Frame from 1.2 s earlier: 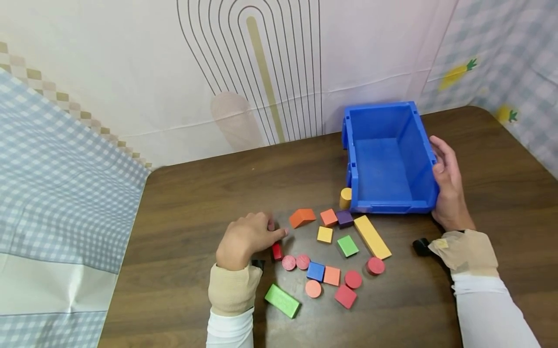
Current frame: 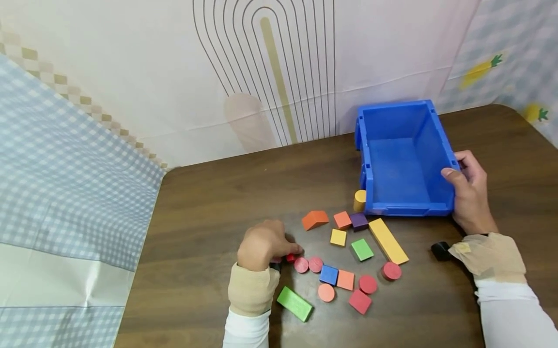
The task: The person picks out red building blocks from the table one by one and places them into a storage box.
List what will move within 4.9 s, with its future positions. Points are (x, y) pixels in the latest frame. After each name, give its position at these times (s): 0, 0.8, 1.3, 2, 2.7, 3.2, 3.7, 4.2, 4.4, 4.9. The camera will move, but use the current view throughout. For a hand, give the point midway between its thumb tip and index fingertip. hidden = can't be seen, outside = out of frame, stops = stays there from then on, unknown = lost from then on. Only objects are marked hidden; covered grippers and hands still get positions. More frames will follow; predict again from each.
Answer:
small red cube block: (290, 257) (291, 256) (288, 254) (292, 246) (297, 230) (302, 227) (307, 227) (310, 228) stops
left hand: (292, 252) (293, 249) (292, 247) (293, 241) (294, 234) (308, 231) (311, 230) (314, 232) (316, 232) (320, 228)

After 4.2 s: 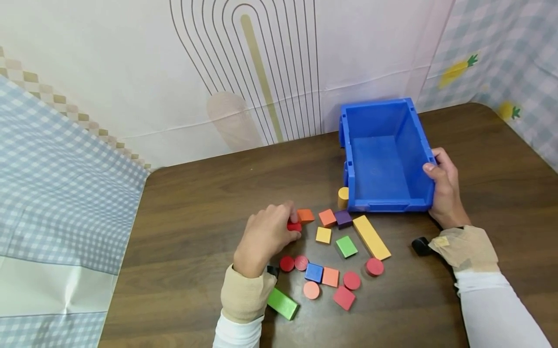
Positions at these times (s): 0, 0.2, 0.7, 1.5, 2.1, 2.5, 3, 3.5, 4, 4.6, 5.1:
small red cube block: (295, 226) (295, 226) (296, 222) (296, 216) (299, 212) (303, 211) (311, 215) stops
left hand: (299, 230) (300, 231) (305, 226) (305, 220) (305, 216) (305, 213) (305, 212) (305, 213) (311, 214) (312, 215) (315, 215)

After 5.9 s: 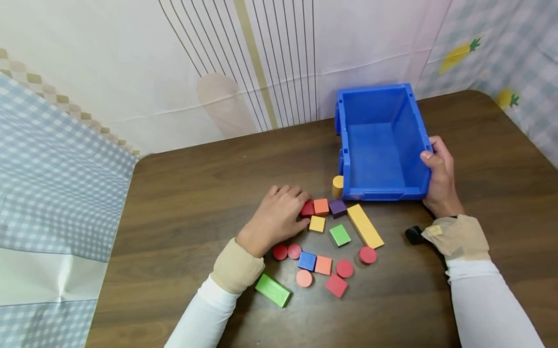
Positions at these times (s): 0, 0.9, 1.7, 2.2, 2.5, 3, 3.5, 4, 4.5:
small red cube block: (307, 209) (307, 210) (306, 205) (310, 200) (310, 199) (318, 194) (324, 190) (332, 188) (339, 186)
left hand: (310, 210) (309, 209) (307, 205) (310, 200) (311, 197) (317, 194) (324, 190) (333, 189) (340, 186)

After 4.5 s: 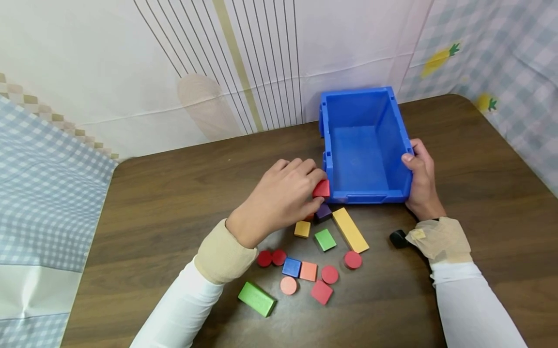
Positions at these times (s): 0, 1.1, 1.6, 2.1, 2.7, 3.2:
small red cube block: (322, 189) (343, 184) (349, 178) (351, 175) (355, 171) (360, 169)
left hand: (323, 189) (345, 185) (352, 179) (354, 176) (359, 174) (362, 170)

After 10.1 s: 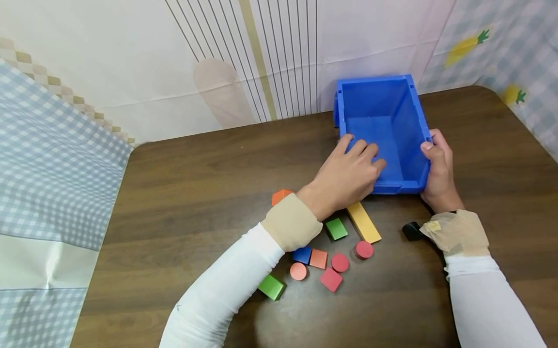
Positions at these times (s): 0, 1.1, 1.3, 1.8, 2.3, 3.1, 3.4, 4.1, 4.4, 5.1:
left hand: (379, 169) (361, 185) (354, 192) (340, 202) (340, 204) (331, 211) (327, 214) (315, 214) (307, 216) (294, 214)

